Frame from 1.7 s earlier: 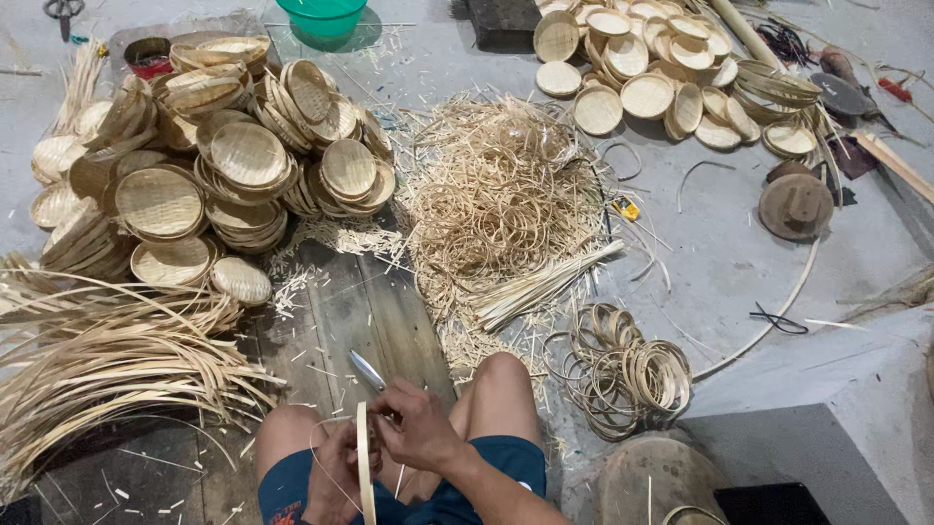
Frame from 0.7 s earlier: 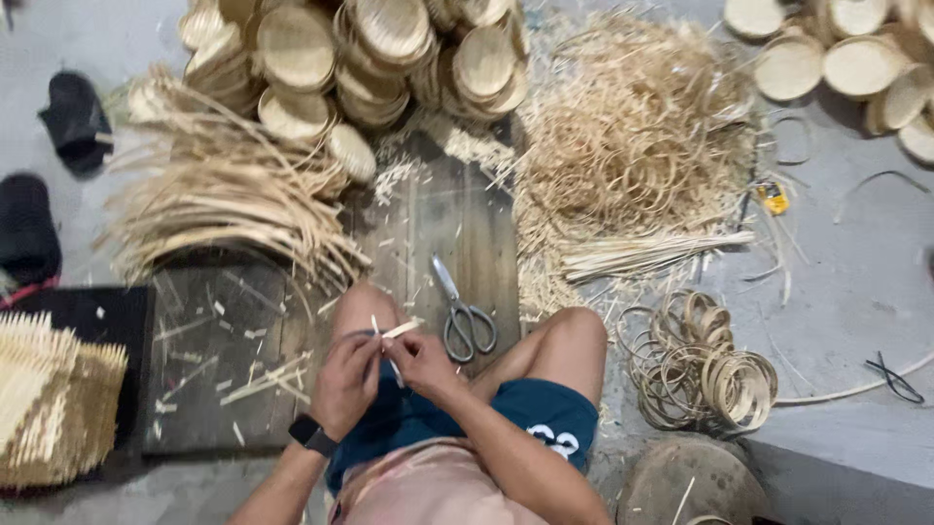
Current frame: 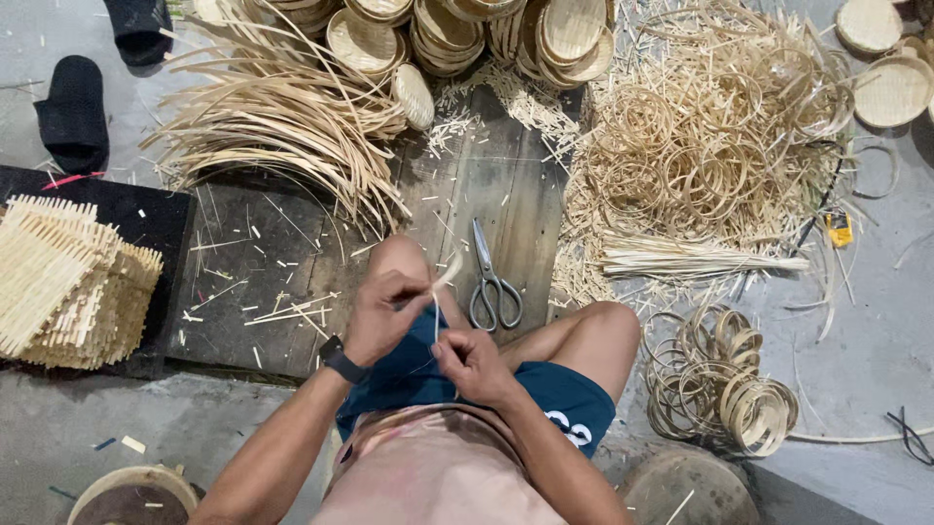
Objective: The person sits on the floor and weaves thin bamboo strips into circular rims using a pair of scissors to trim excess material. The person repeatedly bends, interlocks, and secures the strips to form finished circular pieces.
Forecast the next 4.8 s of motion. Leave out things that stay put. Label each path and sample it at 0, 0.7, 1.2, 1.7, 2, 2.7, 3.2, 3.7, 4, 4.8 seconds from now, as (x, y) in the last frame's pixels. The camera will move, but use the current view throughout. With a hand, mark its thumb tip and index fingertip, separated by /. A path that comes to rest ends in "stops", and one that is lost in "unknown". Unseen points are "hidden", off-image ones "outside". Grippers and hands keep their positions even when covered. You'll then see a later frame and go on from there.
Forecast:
bamboo strip rim: (442, 280) (471, 294) (476, 324) (478, 306) (477, 307) (478, 321) (485, 291) (493, 299) (491, 302) (500, 301)
left hand: (425, 298)/(424, 288) (445, 248)/(455, 254) (473, 216)/(489, 272) (468, 238)/(475, 271) (466, 244)/(452, 269) (489, 270)/(467, 284) (454, 238)/(456, 256) (479, 244)/(471, 263) (480, 244)/(466, 263) (459, 254)/(467, 259)
right hand: (431, 349)/(450, 368) (492, 272)/(497, 246) (480, 275)/(479, 265) (519, 252)/(506, 277) (521, 257)/(517, 291) (503, 267)/(519, 292) (542, 258)/(530, 289) (541, 258)/(533, 286) (536, 255)/(542, 292) (542, 286)/(537, 289)

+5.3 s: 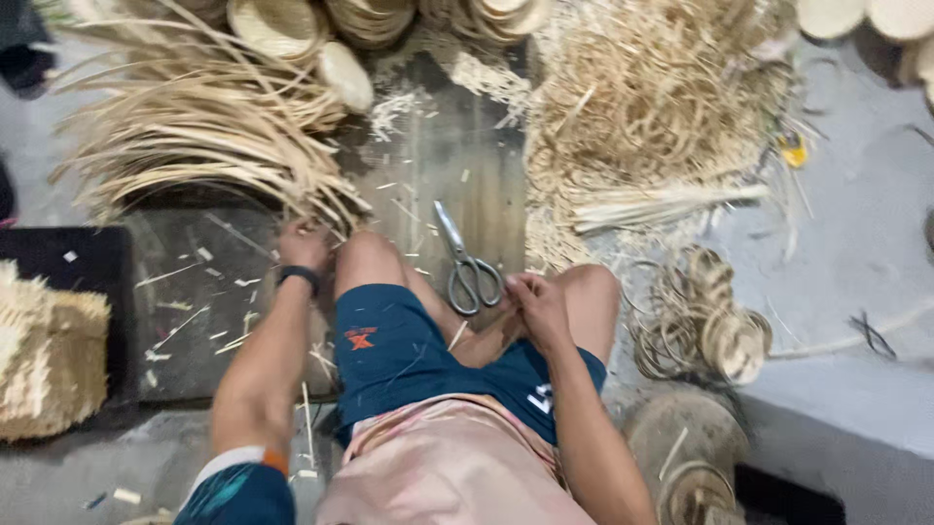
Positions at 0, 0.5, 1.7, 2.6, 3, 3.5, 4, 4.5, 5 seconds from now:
bamboo strip rim: hidden hidden (348, 329) (342, 334) (340, 335) (365, 325) (373, 307) (372, 265) (373, 260)
left hand: (327, 223)/(312, 217) (271, 209)/(269, 208) (198, 309)/(219, 326) (332, 313)/(333, 321) (351, 302)/(350, 317) (358, 312)/(357, 323) (356, 306)/(360, 322) (353, 294)/(367, 303) (361, 295)/(375, 293)
right hand: (511, 278)/(504, 285) (499, 295)/(490, 300) (439, 252)/(441, 242) (382, 309)/(335, 309) (379, 317)/(337, 317) (372, 313)/(362, 305) (378, 317)/(374, 283) (417, 297)/(430, 298) (409, 304)/(415, 299)

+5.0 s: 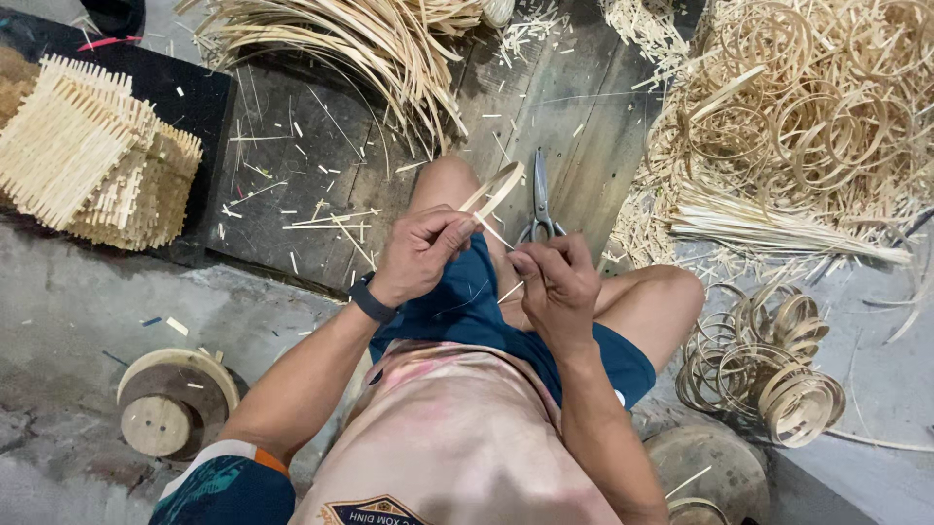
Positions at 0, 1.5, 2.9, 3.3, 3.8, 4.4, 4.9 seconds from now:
bamboo strip rim: (492, 194) (594, 222) (556, 179) (564, 202) (619, 215) (595, 199) (553, 162)
left hand: (467, 226)/(478, 228) (556, 224)/(557, 238) (546, 212)/(557, 208) (555, 234)/(565, 233) (576, 236)/(582, 245) (570, 227)/(588, 222) (539, 152)/(539, 148)
right hand: (516, 253)/(524, 250) (610, 228)/(584, 227) (587, 216)/(573, 211) (575, 233)/(590, 222) (611, 209)/(604, 211) (582, 241)/(580, 233) (649, 244)/(650, 226)

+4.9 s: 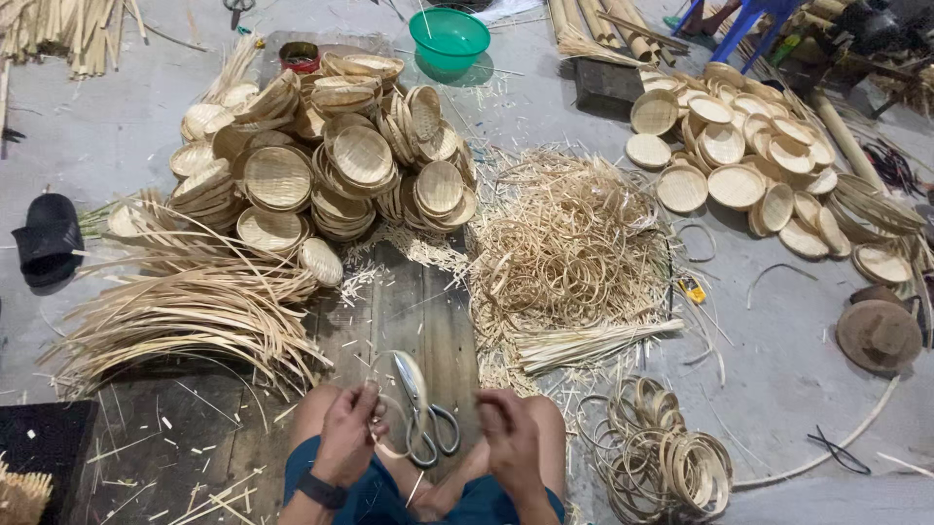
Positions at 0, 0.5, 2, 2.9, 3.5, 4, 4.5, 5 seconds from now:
bamboo strip rim: (391, 397) (429, 479) (418, 461) (407, 460) (385, 437) (359, 402) (381, 387) (387, 445)
left hand: (377, 394)/(377, 391) (405, 432)/(416, 429) (415, 436)/(419, 437) (387, 425)/(384, 427) (360, 446)/(361, 441) (357, 434)/(356, 419) (391, 438)/(393, 432) (365, 426)/(372, 425)
right hand: (473, 417)/(468, 405) (430, 414)/(426, 419) (429, 427)/(431, 421) (444, 425)/(438, 421) (363, 459)/(367, 475) (376, 476)/(386, 491) (436, 424)/(438, 451) (421, 429)/(416, 412)

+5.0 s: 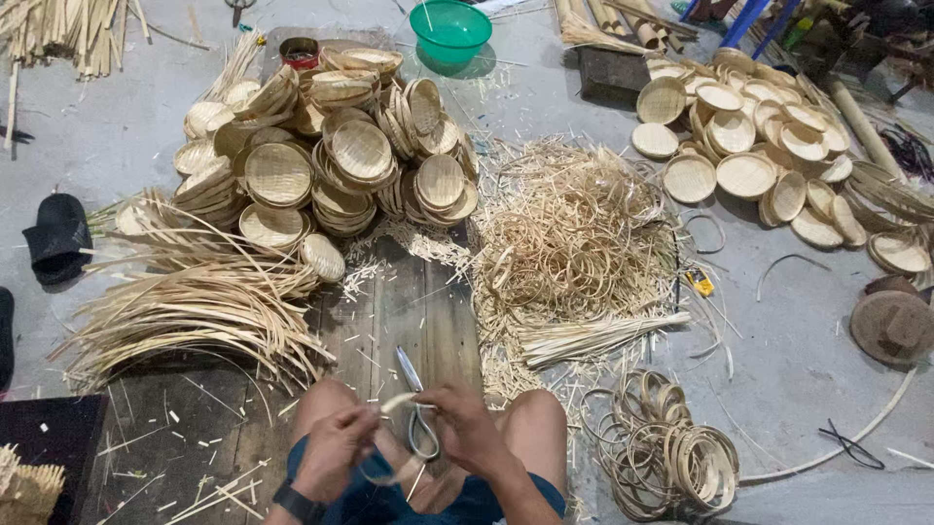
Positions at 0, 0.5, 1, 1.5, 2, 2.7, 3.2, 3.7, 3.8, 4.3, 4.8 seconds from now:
bamboo strip rim: (397, 437) (389, 503) (388, 500) (431, 436) (444, 399) hidden hidden hidden hidden hidden hidden
left hand: (376, 419)/(382, 418) (396, 441)/(401, 486) (389, 437)/(389, 486) (403, 382)/(409, 399) (415, 350)/(409, 372) (353, 414)/(349, 399) (290, 386)/(241, 389) (289, 372)/(263, 370) (296, 372)/(287, 366) (297, 394)/(295, 390) (356, 488)/(360, 489)
right hand: (430, 422)/(424, 406) (403, 493)/(402, 482) (398, 487)/(396, 468) (457, 385)/(452, 400) (472, 343)/(477, 369) (504, 389)/(497, 390) (482, 453)/(477, 448) (483, 450)/(477, 449) (484, 450)/(477, 449) (481, 453)/(474, 454) (429, 415)/(409, 421)

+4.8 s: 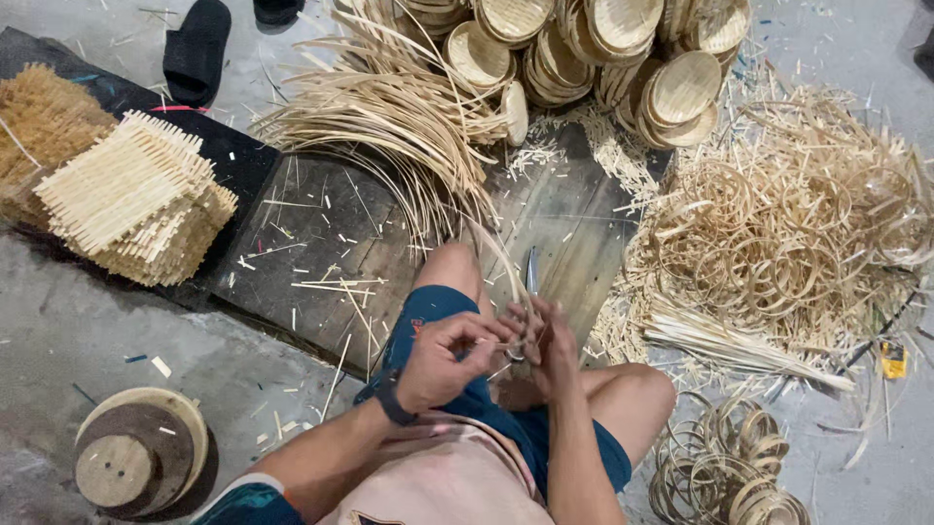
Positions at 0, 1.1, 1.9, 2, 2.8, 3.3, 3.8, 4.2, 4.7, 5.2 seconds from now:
bamboo strip rim: (505, 270) (468, 344) (452, 356) (447, 353) (434, 351) (450, 348) (491, 348) (494, 353) (526, 305) (556, 288)
left hand: (490, 343)/(492, 346) (351, 253)/(364, 262) (386, 269)/(400, 270) (409, 290)/(415, 294) (452, 330)/(440, 341) (446, 345)/(437, 355) (468, 305)/(471, 323) (465, 309)/(475, 324) (505, 294)/(505, 315) (516, 276)/(527, 289)
right hand: (557, 313)/(531, 303) (566, 313)/(584, 300) (525, 323)/(546, 296) (501, 326)/(506, 309) (464, 347)/(451, 335) (458, 348)/(456, 342) (523, 327)/(532, 321) (529, 321)/(541, 337) (548, 312)/(544, 308) (610, 348)/(592, 338)

